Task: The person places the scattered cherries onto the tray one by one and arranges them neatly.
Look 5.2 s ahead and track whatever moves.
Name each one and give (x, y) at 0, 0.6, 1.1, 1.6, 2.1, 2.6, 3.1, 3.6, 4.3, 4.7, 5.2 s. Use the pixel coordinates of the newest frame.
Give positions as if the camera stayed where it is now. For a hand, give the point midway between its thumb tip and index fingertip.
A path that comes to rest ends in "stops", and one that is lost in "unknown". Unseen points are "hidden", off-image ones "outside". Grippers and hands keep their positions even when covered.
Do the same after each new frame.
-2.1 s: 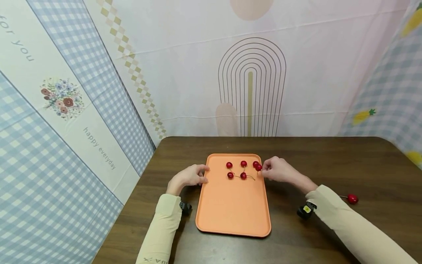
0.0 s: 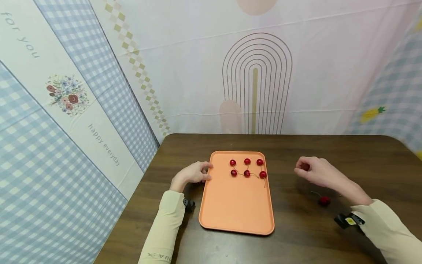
red cherry with stem: (324, 200) (324, 200) (325, 200) (323, 199) (303, 185) (279, 179) (268, 180) (264, 188) stops
right hand: (298, 172) (312, 190) (317, 195) (316, 192) (301, 181) (281, 175) (269, 176) (257, 184) (255, 188) (268, 179) (298, 179)

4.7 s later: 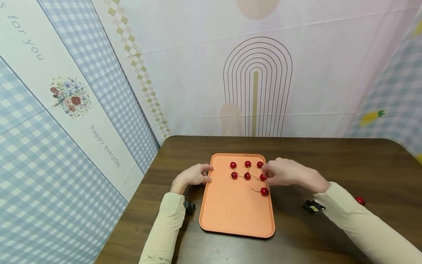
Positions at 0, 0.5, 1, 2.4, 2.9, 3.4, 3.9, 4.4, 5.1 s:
red cherry with stem: (360, 201) (360, 201) (360, 201) (353, 196) (325, 182) (302, 181) (279, 179) (259, 178) (260, 177)
right hand: (268, 182) (298, 181) (328, 191) (344, 190) (319, 177) (289, 172) (263, 173) (252, 176) (250, 180)

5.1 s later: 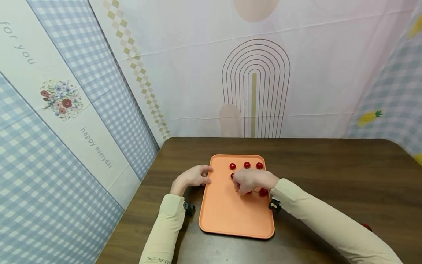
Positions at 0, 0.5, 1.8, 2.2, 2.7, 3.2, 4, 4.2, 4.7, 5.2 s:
red cherry with stem: (249, 191) (232, 198) stops
red cherry with stem: (366, 228) (366, 228) (366, 228) (366, 228) (344, 245) (326, 258) (305, 236) (291, 231) (264, 214) (244, 201)
left hand: (214, 176) (211, 178) (205, 178) stops
right hand: (242, 192) (238, 194) (297, 205) (315, 225) (323, 236) (331, 240) (310, 217) (299, 209) (275, 195) (251, 183)

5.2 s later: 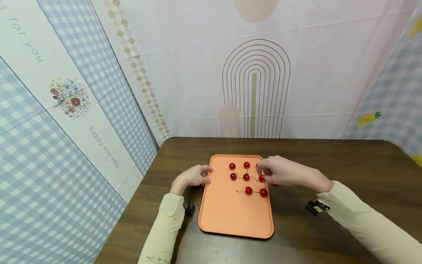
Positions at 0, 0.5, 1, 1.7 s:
red cherry with stem: (275, 183) (251, 176) (239, 180) (235, 187)
right hand: (264, 176) (243, 169) (230, 175) (224, 187)

